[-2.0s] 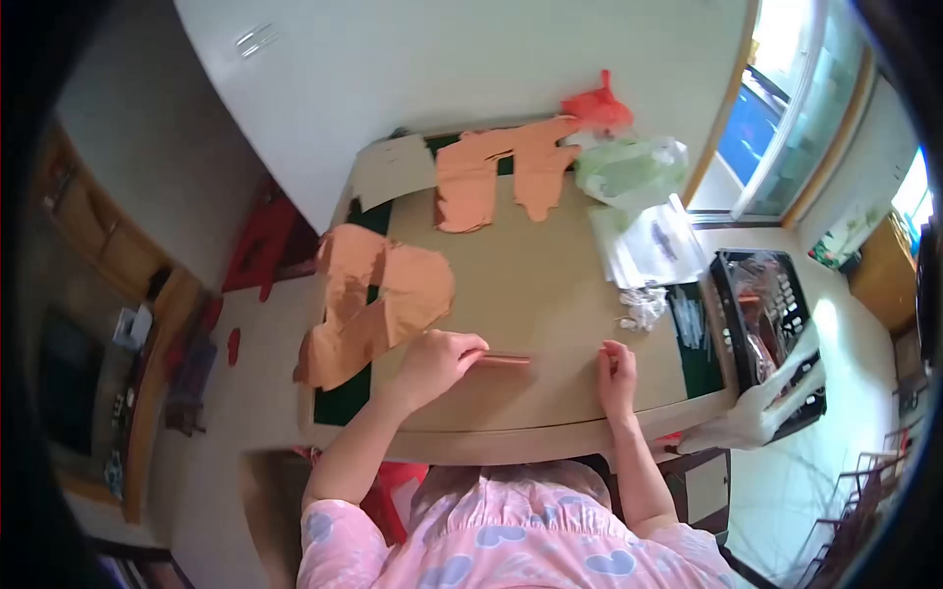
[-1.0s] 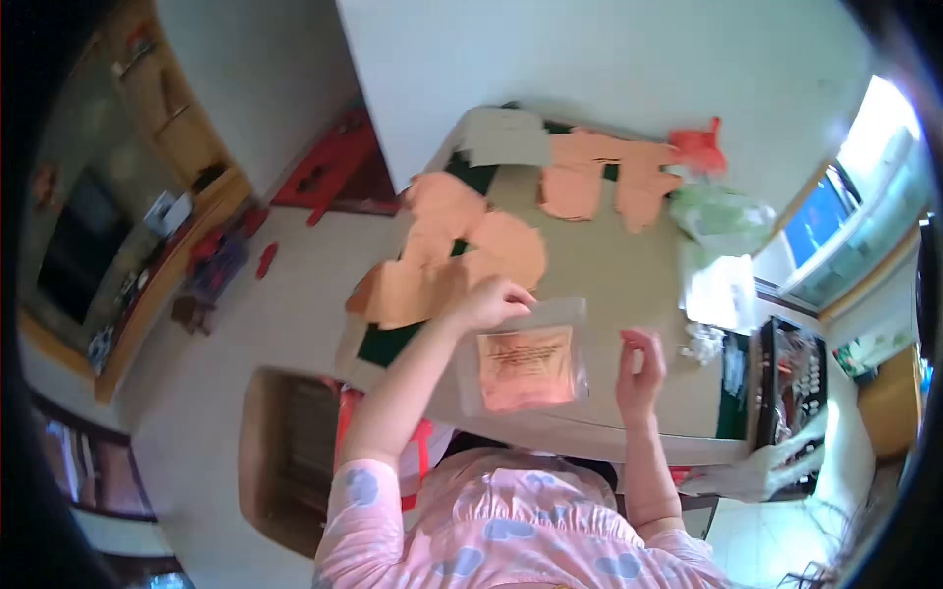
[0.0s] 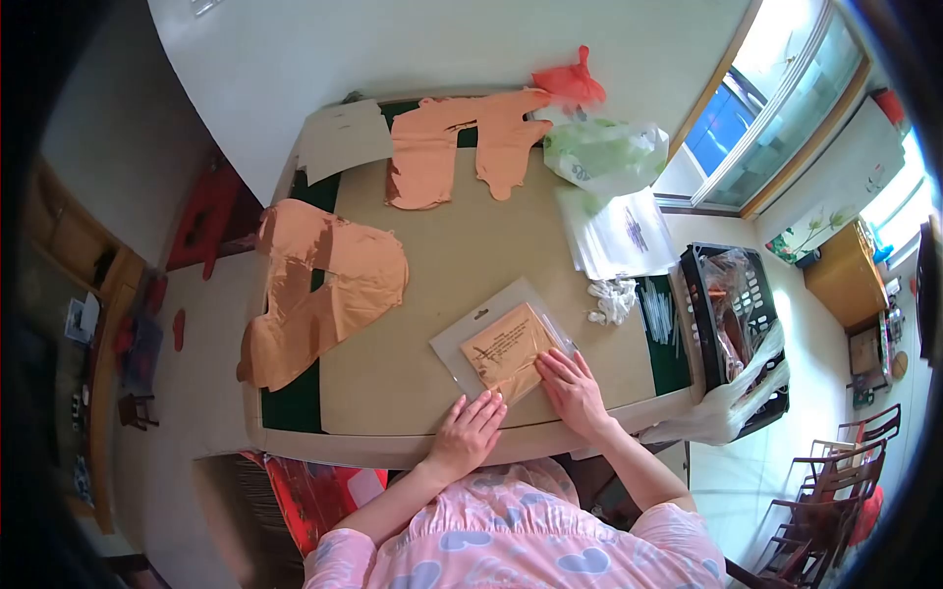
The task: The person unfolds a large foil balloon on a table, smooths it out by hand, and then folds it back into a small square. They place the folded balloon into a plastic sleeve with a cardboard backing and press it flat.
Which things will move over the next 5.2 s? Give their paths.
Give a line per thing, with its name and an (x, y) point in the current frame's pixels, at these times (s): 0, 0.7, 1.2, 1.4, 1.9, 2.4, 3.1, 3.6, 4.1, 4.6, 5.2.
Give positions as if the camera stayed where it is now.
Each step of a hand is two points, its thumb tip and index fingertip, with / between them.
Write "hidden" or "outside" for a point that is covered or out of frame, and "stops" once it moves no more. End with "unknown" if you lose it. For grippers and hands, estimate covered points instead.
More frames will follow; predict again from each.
folded foil balloon in clear plastic sleeve: (505, 349) (472, 377) (310, 452) (237, 527) (306, 577) hidden hidden hidden hidden hidden hidden
rose-gold letter A foil balloon: (324, 287) (324, 287) (324, 287) (324, 287) (324, 287) (324, 287) (316, 280) (283, 287) (240, 234) (395, 307) (443, 305)
left hand: (497, 434)/(503, 409) (464, 335)/(458, 319) (278, 434)/(279, 425) (210, 533)/(210, 527) (293, 578)/(290, 564) (319, 399)/(313, 384) (373, 278)/(369, 285) (152, 316)/(157, 305) (294, 256)/(304, 244) (475, 394)/(482, 387) (468, 398)/(475, 390)
right hand: (547, 384)/(540, 363) (525, 417)/(518, 392) (536, 385)/(527, 366) (532, 385)/(522, 371) (533, 384)/(522, 373) (491, 363)/(482, 352) (401, 294)/(390, 278) (389, 294)/(383, 281) (420, 286)/(410, 271) (463, 318)/(459, 284) (534, 293)/(548, 255)

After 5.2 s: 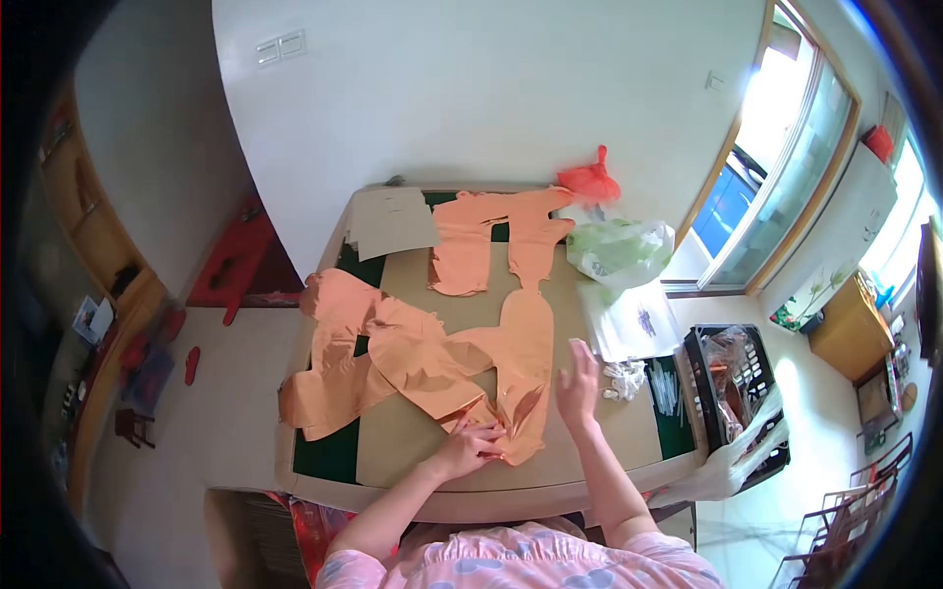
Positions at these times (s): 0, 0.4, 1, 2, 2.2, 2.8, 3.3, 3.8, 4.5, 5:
rose-gold letter A foil balloon: (479, 380) (485, 374) (454, 368) stops
rose-gold foil balloon with pointed lobes: (535, 236) (535, 236) (535, 228) (530, 230) (523, 246) (519, 359) (521, 375) stops
left hand: (497, 460)/(504, 454) (511, 475)/(511, 453) (508, 315)/(509, 303) (515, 274)/(509, 271) (515, 266)/(513, 274) (477, 428)/(471, 405) (475, 426)/(470, 399) (424, 396)/(422, 378) (322, 421)/(324, 402) (319, 402)/(311, 403)
right hand: (558, 372)/(572, 340) (528, 372)/(533, 348) (526, 266)/(531, 262) (530, 269)/(533, 268) (525, 289)/(528, 287) (513, 451)/(517, 445) (534, 381)/(534, 359) stops

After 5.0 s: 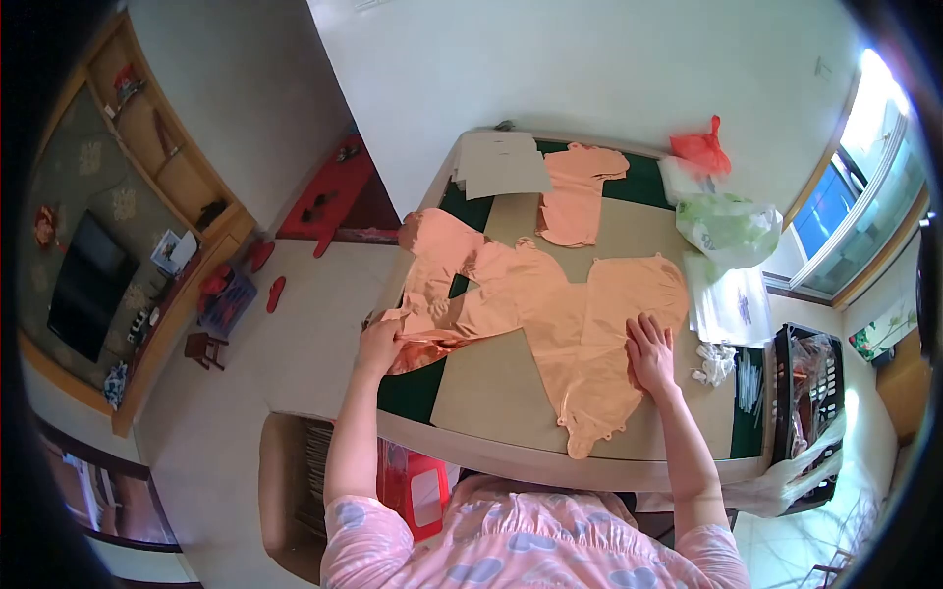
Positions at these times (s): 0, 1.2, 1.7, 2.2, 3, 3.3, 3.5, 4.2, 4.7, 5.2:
left hand: (406, 337)/(397, 337) (432, 361)/(431, 347) (431, 349)/(421, 350) (429, 340)/(421, 344) (433, 347)/(426, 347) (435, 345)/(426, 346) (441, 353)/(433, 351) (562, 371)/(561, 340) (554, 384)/(553, 354) (583, 391)/(588, 362)
right hand: (630, 343)/(634, 322) (630, 343)/(635, 321) (631, 343)/(635, 322) (631, 343)/(635, 322) (630, 344)/(634, 322) (631, 343)/(634, 323) (631, 343)/(634, 323) (623, 337)/(626, 312) (653, 341)/(659, 320) (653, 340)/(659, 320)

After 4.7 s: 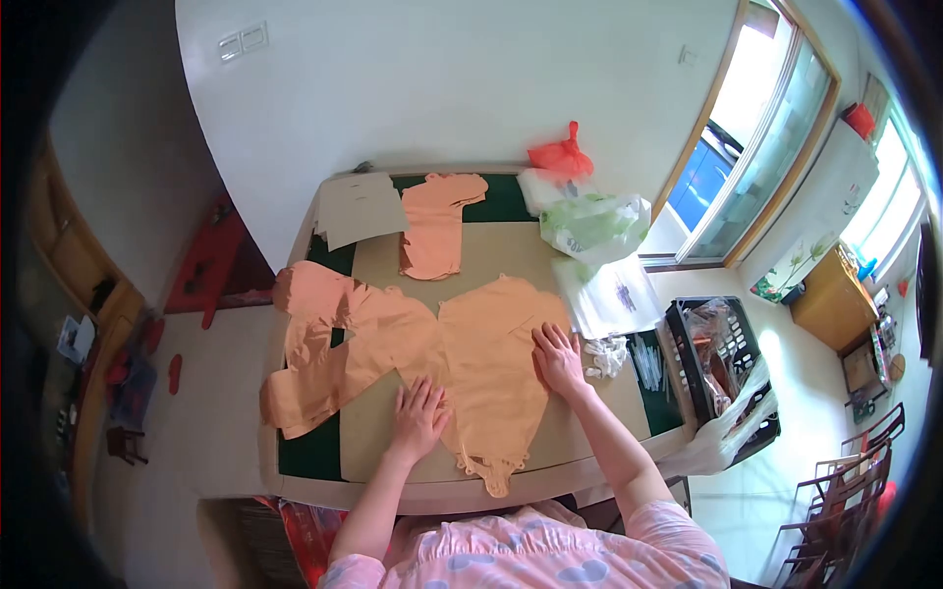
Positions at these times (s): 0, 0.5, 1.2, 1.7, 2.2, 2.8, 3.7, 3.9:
rose-gold foil balloon with pointed lobes: (498, 361) (496, 360) (492, 353) (489, 347) (504, 338) (509, 362) stops
left hand: (448, 415)/(439, 388) (479, 416)/(475, 388) (479, 413)/(474, 384) (450, 408)/(441, 381) (450, 407)/(441, 381) (413, 320)/(407, 291) (418, 268)/(417, 256) (421, 271)/(423, 257)
right hand: (537, 352)/(537, 330) (536, 350)/(537, 330) (538, 351)/(539, 332) (474, 376)/(468, 352) unknown

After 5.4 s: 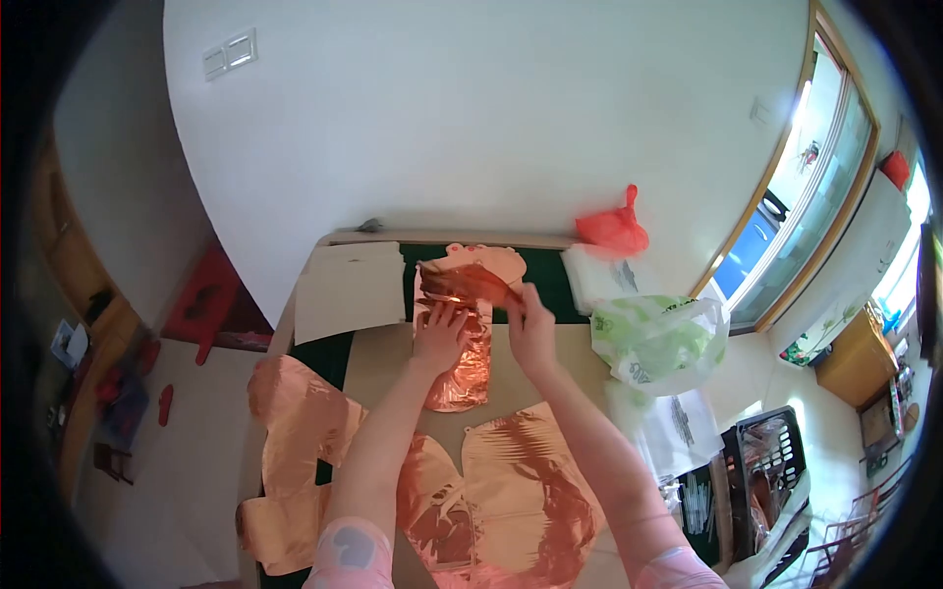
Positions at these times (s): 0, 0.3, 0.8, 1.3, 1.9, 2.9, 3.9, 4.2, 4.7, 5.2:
rose-gold number 1 foil balloon: (474, 283) (585, 237) (554, 394) outside (555, 537) (508, 568) (515, 572) (515, 573) (508, 577) (532, 567)
left hand: (466, 337)/(463, 309) (468, 319)/(464, 296) (539, 348)/(544, 343) (611, 580)/(624, 536) outside outside outside outside outside/(470, 588) (532, 574)/(534, 550)
right hand: (512, 300)/(513, 294) (654, 230)/(654, 218) (697, 336)/(706, 316) (771, 569)/(823, 500) (574, 493)/(573, 471) unknown

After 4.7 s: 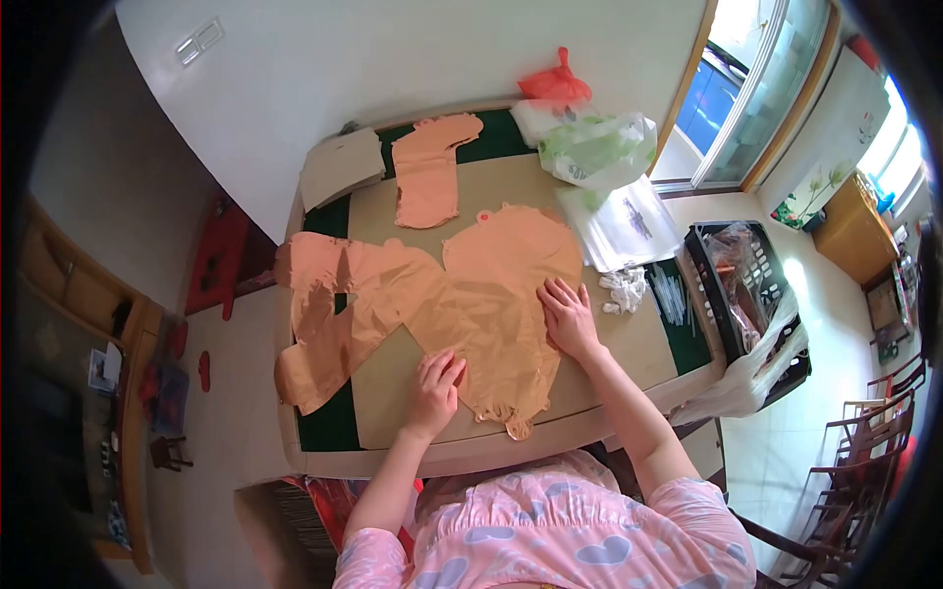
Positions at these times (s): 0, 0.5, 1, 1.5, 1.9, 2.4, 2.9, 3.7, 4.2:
rose-gold number 1 foil balloon: (489, 339) (505, 320) (505, 320) (505, 320) (505, 320) (505, 320) (505, 320) (505, 320) (512, 327)
left hand: (451, 384)/(463, 363) (518, 351)/(513, 323) (517, 349)/(510, 320) (508, 323)/(499, 295) (508, 323)/(500, 294) (497, 324)/(489, 295) (512, 355)/(510, 323) (519, 348)/(514, 317) (518, 347)/(512, 318)

